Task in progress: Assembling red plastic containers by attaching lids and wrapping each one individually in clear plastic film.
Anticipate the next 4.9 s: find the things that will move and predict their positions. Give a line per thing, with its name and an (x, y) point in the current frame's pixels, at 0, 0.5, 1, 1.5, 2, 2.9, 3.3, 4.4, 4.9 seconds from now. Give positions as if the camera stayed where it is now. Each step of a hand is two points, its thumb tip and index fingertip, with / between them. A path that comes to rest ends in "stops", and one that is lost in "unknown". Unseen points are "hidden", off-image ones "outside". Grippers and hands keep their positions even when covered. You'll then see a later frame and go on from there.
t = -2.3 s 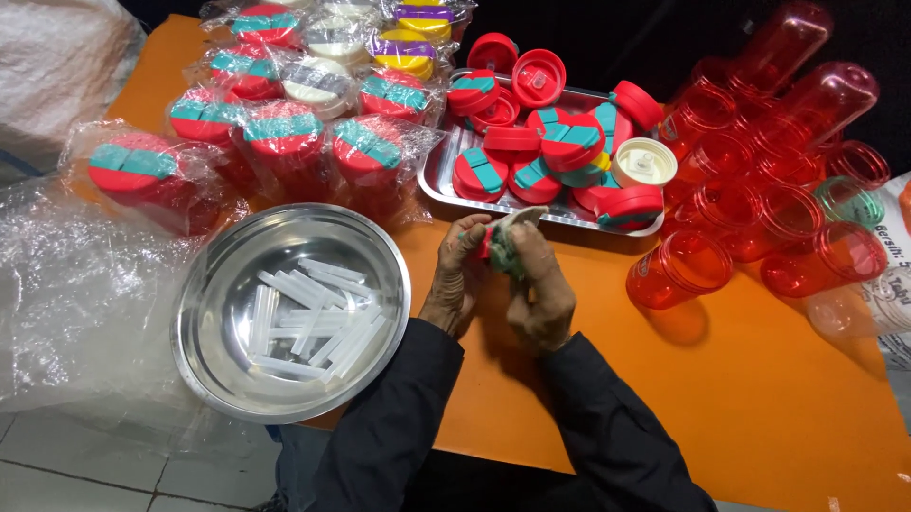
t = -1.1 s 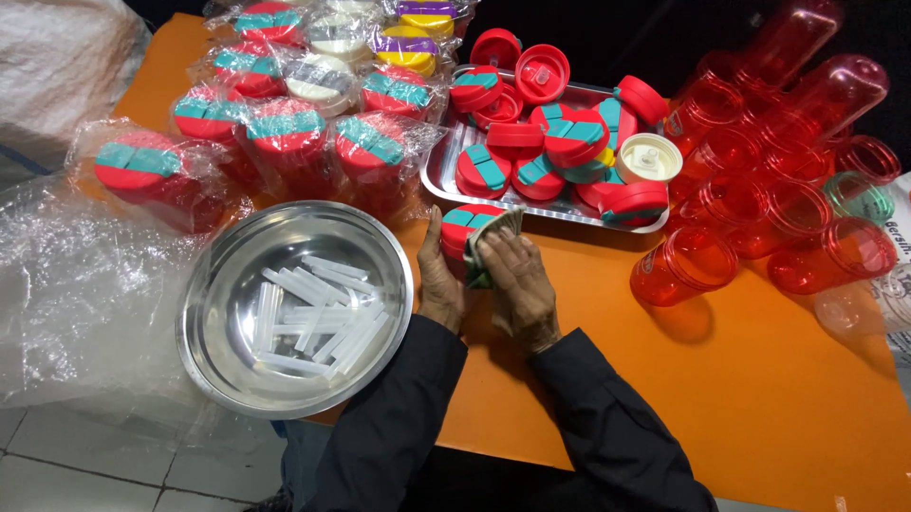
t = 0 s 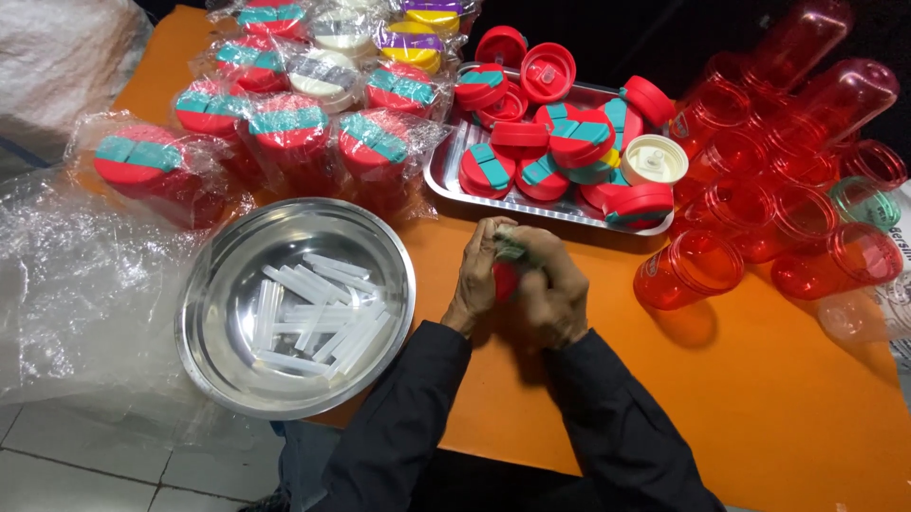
red lid with teal flaps: (504, 273) (479, 239) (496, 253) (483, 240) (470, 227) (469, 235) (469, 239) (491, 259) (496, 251)
green and white patterned cloth: (510, 246) (514, 240) (520, 227) (499, 225) (487, 244) (479, 246) (503, 241) (521, 216) (531, 308)
left hand: (486, 226)/(515, 226) (439, 206)/(492, 202) (478, 219)/(507, 223) (479, 220)/(510, 237) (440, 194)/(463, 205) (462, 212)/(499, 240) (447, 210)/(475, 218) (483, 228)/(504, 253) (481, 226)/(483, 217)
right hand: (526, 255)/(514, 231) (519, 272)/(506, 232) (521, 241)/(516, 211) (501, 254)/(491, 225) (481, 277)/(477, 240) (478, 279)/(467, 243) (494, 269)/(496, 232) (509, 253)/(512, 218) (552, 295)/(546, 296)

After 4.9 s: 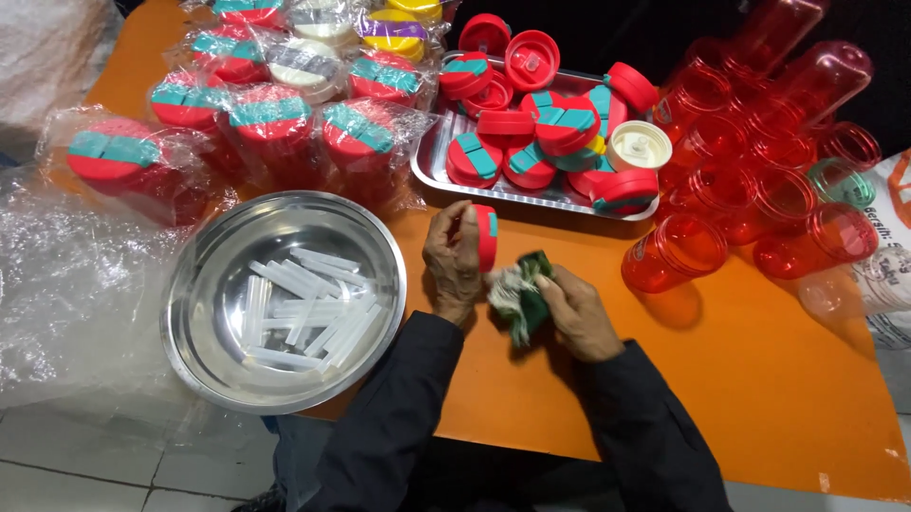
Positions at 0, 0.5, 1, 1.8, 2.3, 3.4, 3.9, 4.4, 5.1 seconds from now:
red lid with teal flaps: (484, 238) (520, 254) (518, 253) (505, 267) (505, 267) (514, 260) (503, 251) stops
green and white patterned cloth: (520, 294) (635, 357) (678, 356) stops
translucent plastic straw: hidden hidden hidden hidden hidden (537, 217) (537, 218) (517, 231) (510, 230)
left hand: (468, 213)/(469, 204) (553, 267)/(524, 229) (533, 268)/(523, 226) (366, 365)/(366, 324) (376, 380)/(372, 337) (532, 297)/(509, 234) (515, 264)/(503, 233) (502, 254)/(498, 244) (497, 256)/(499, 246)
right hand: (540, 280)/(534, 282) (664, 330)/(656, 332) (719, 334)/(728, 337) (353, 270)/(353, 277) (348, 275)/(339, 260) (536, 230)/(541, 221) (523, 227)/(526, 216) (506, 236)/(508, 225) (503, 238)/(505, 231)

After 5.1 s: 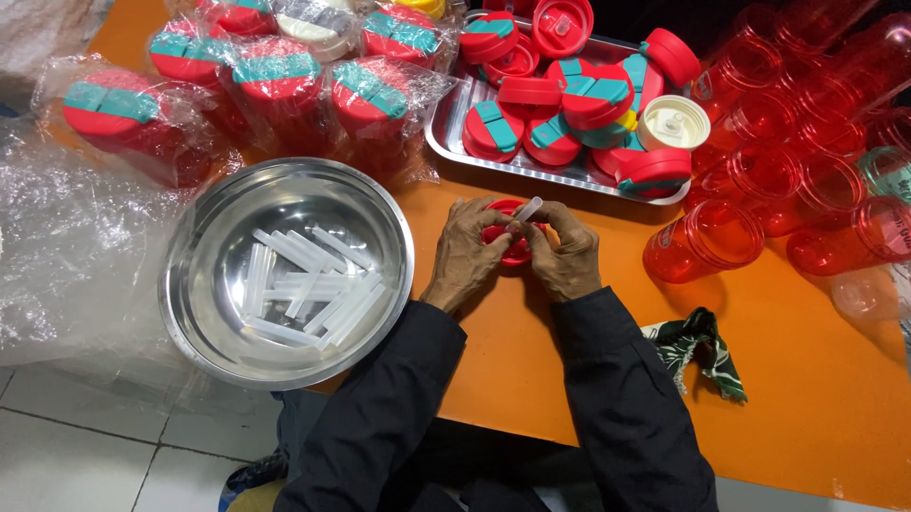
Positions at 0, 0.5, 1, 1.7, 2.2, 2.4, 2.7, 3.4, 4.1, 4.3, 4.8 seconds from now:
right hand: (518, 221)/(520, 212) (516, 216)/(527, 213) (508, 225)/(514, 211) (516, 218)/(517, 206) (514, 222)/(514, 209) (515, 222)/(515, 210) (514, 222)/(517, 215) (510, 221)/(517, 214) (498, 228)/(511, 210) (517, 224)/(524, 192) (503, 228)/(504, 206)

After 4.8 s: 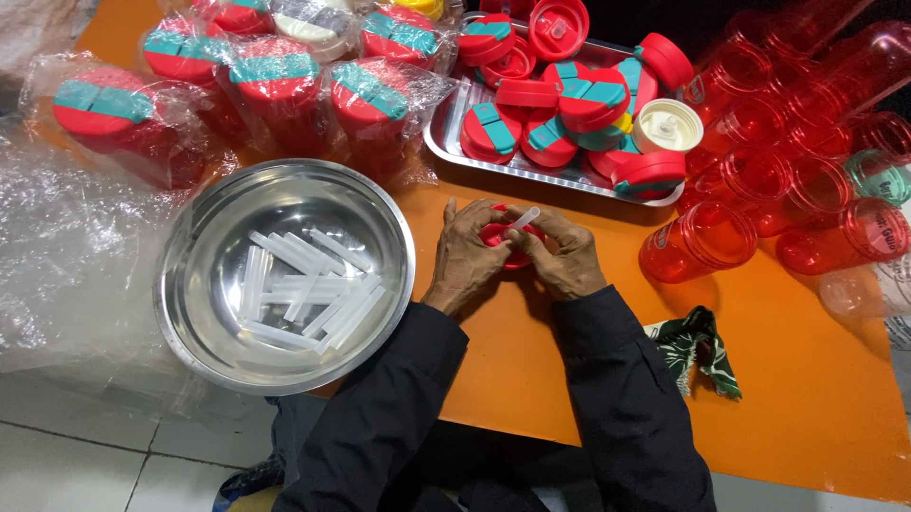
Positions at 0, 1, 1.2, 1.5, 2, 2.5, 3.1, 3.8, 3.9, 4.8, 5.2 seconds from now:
red lid with teal flaps: (511, 236) (510, 238) (512, 237) (512, 233) (506, 236) (500, 234) (487, 221) (480, 217) (483, 221) (487, 229) (486, 219)
green and white patterned cloth: (693, 348) (693, 348) (693, 348) (693, 348) (686, 365) (589, 239) (523, 193) (504, 204) (515, 192) (555, 201) (599, 181)
translucent plastic straw: (522, 220) (519, 218) (520, 219) (523, 220) (510, 211) (516, 191) (524, 193) (534, 195) (532, 196) (514, 218) (520, 185)
left hand: (516, 240)/(510, 229) (510, 233)/(506, 236) (511, 235)/(504, 237) (518, 238)/(507, 223) (530, 273)/(496, 208) (505, 248)/(476, 194) (495, 214)/(478, 193) (494, 213)/(476, 181) (484, 213)/(468, 186) (454, 186)/(481, 201) (466, 202)/(470, 209)
right hand: (504, 229)/(504, 206) (511, 226)/(516, 226) (505, 228)/(510, 225) (507, 230)/(534, 188) (634, 369)/(686, 326) (582, 226)/(606, 212) (528, 214)/(533, 195) (519, 228)/(500, 213) (532, 221)/(515, 202) (553, 203)/(567, 179) (591, 202)/(619, 178)

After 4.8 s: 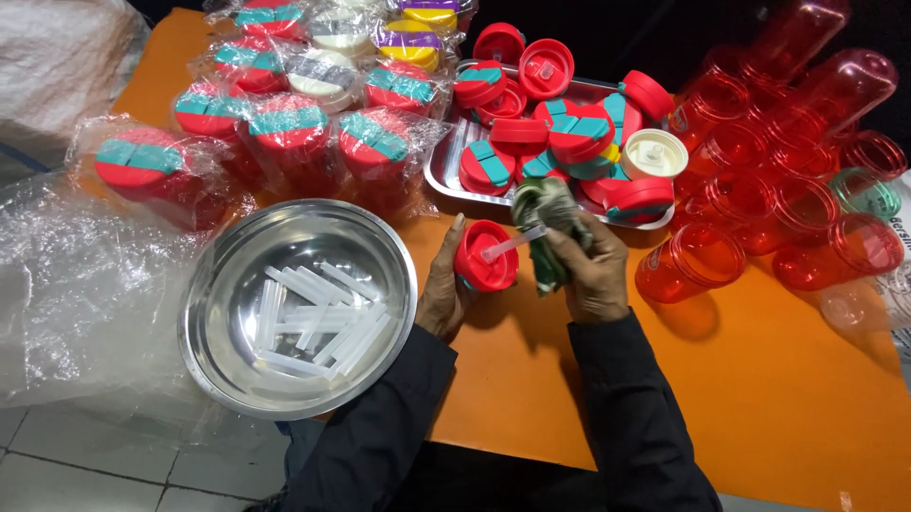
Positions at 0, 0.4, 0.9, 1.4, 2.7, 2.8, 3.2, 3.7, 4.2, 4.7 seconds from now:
red lid with teal flaps: (487, 256) (487, 246) (491, 254) (498, 262) (477, 240) (481, 243) (487, 249) (496, 261) (530, 211) (534, 241)
green and white patterned cloth: (548, 228) (587, 208) (500, 227) (546, 202) (553, 255) (554, 297) (645, 355) stops
translucent plastic straw: (512, 245) (517, 214) (534, 217) (511, 242) (503, 217) (507, 223) (524, 234) (552, 275) hidden hidden
translucent red container: (689, 263) (689, 263) (689, 263) (689, 263) (689, 263) (689, 263) (689, 263) (666, 264) (536, 259) (534, 273)
left hand: (454, 217)/(481, 230) (467, 231)/(471, 238) (495, 245)/(489, 235) (470, 232)/(498, 240) (446, 221)/(464, 220) (450, 222)/(467, 226) (463, 229)/(475, 234) (504, 264)/(485, 219) (573, 247)/(530, 169) (567, 272)/(531, 191)
right hand: (548, 230)/(560, 207) (584, 227)/(608, 204) (520, 254)/(504, 242) (550, 226)/(552, 204) (562, 250)/(564, 240) (558, 284)/(567, 282) (677, 327)/(734, 305) (632, 263)/(714, 221) (498, 272)/(567, 215) (519, 278)/(569, 221)

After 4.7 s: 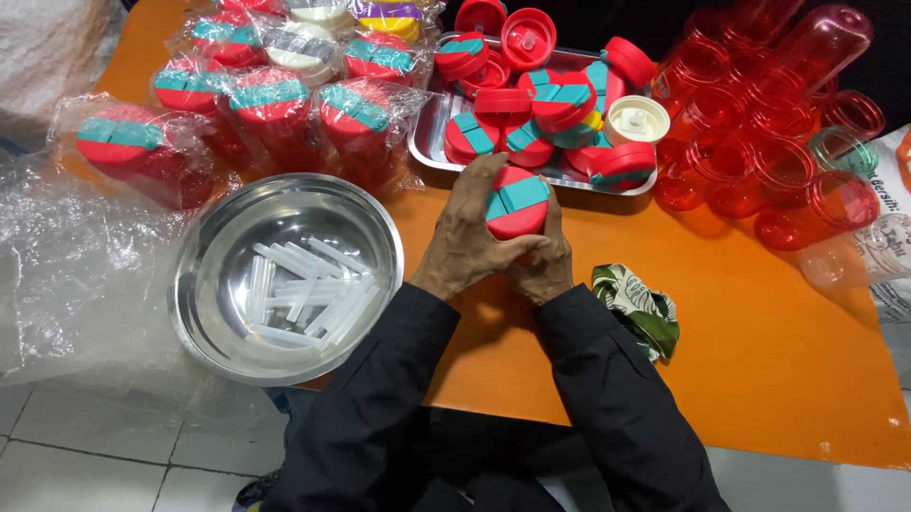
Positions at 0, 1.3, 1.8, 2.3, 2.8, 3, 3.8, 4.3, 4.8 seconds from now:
translucent red container: (520, 242) (503, 238) stops
left hand: (549, 234)/(510, 152) (536, 237)/(485, 182) (536, 241)/(490, 184) (538, 240)/(493, 184) (534, 239)/(488, 184) stops
right hand: (505, 247)/(553, 187) (536, 228)/(465, 178) (514, 245)/(499, 172) (480, 227)/(531, 177) (494, 227)/(525, 187) (499, 217)/(546, 190) (492, 218)/(516, 162) (486, 226)/(528, 189) (536, 238)/(479, 160)

